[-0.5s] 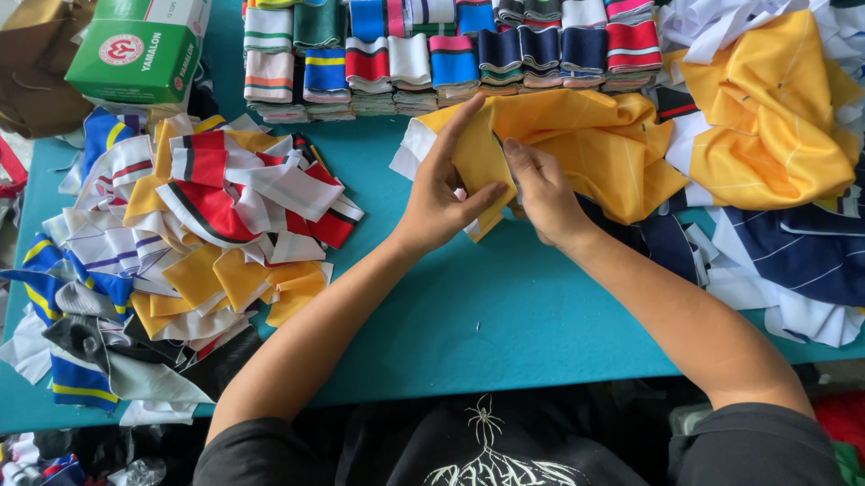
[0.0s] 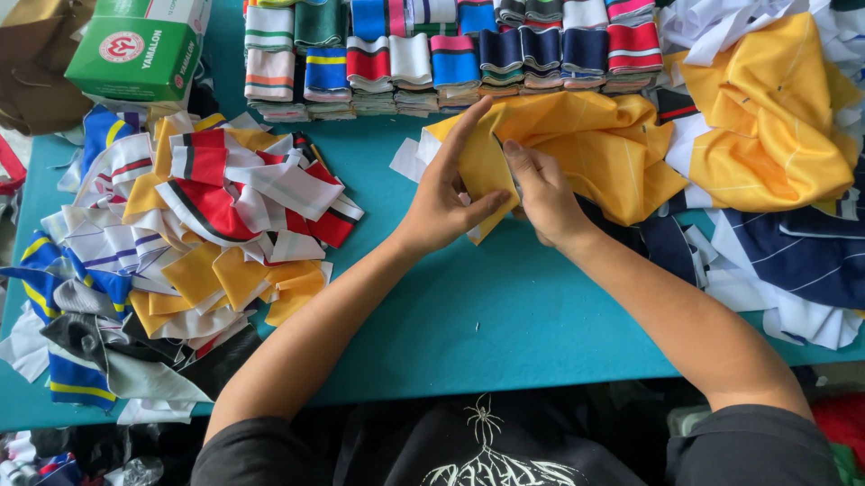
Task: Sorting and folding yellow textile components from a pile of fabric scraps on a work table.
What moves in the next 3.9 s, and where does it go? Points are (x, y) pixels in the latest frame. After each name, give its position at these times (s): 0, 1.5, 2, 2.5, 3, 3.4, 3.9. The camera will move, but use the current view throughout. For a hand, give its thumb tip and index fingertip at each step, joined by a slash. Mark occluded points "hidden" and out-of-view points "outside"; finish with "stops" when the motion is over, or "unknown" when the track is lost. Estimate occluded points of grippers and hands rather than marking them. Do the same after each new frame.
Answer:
yellow fabric piece with white trim: (561, 146) (562, 145) (564, 146) (566, 146) (569, 144) (569, 143) (536, 138)
small thread snips: (510, 165) (509, 168) (506, 168) (511, 162) (518, 161) (520, 161) (570, 121)
left hand: (510, 195)/(481, 99) (497, 173)/(459, 92) (499, 172)/(460, 90) (508, 182)/(473, 99) (515, 191)/(483, 106) (514, 193)/(485, 110) (421, 116)/(426, 91)
right hand: (508, 147)/(508, 187) (511, 138)/(513, 189) (506, 139)/(514, 189) (505, 127)/(509, 184) (510, 124)/(500, 181) (515, 123)/(492, 181) (536, 146)/(578, 117)

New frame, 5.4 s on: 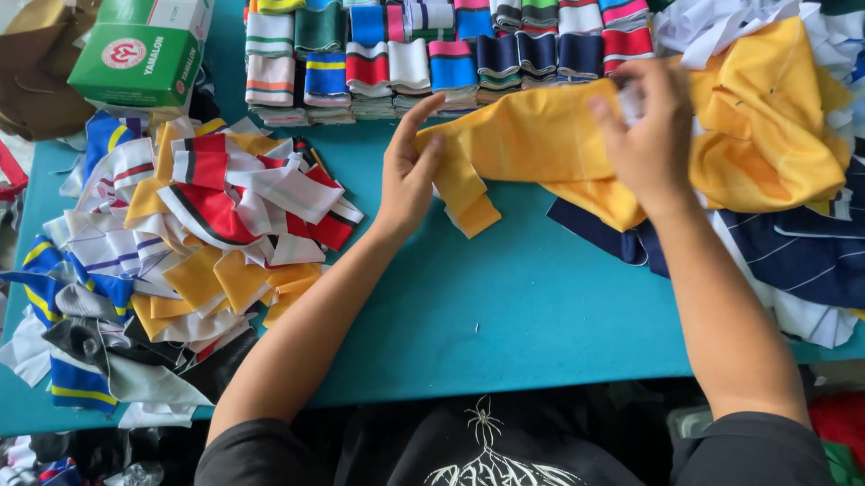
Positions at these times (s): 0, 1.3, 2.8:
small thread snips: (630, 100) (500, 181) (502, 183)
left hand: (441, 138)/(442, 100) (486, 169)/(457, 95) (481, 164)/(463, 100)
right hand: (594, 101)/(617, 78) (498, 160)/(502, 189) (504, 155)/(501, 189)

